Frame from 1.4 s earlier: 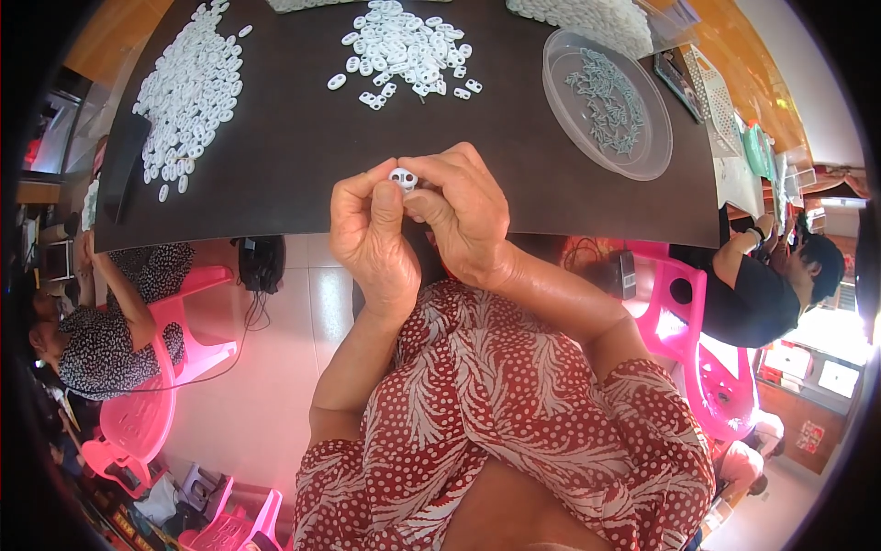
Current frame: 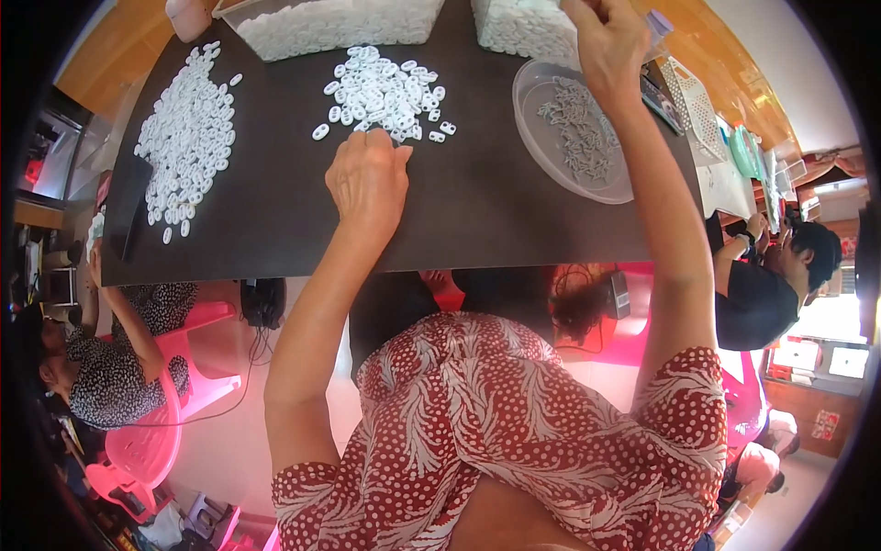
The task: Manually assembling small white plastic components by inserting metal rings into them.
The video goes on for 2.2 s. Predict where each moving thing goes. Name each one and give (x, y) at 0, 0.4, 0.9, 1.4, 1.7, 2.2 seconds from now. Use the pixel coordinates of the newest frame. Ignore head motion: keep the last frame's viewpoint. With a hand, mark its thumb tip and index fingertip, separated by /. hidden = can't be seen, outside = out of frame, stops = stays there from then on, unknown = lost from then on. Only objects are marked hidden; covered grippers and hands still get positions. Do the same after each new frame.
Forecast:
small white two-hole plastic piece: (353, 146) (353, 146) (353, 146) (354, 147) (358, 154) (369, 168)
left hand: (403, 149)/(387, 151) (393, 154)/(385, 148) (350, 167)/(348, 161) (345, 155)/(349, 139) (346, 151)/(348, 143) (368, 168)/(373, 170)
right hand: (569, 4)/outside outside (403, 159)/(416, 152) (413, 151)/(414, 146) (407, 153)/(416, 152) (396, 177)/(389, 170)

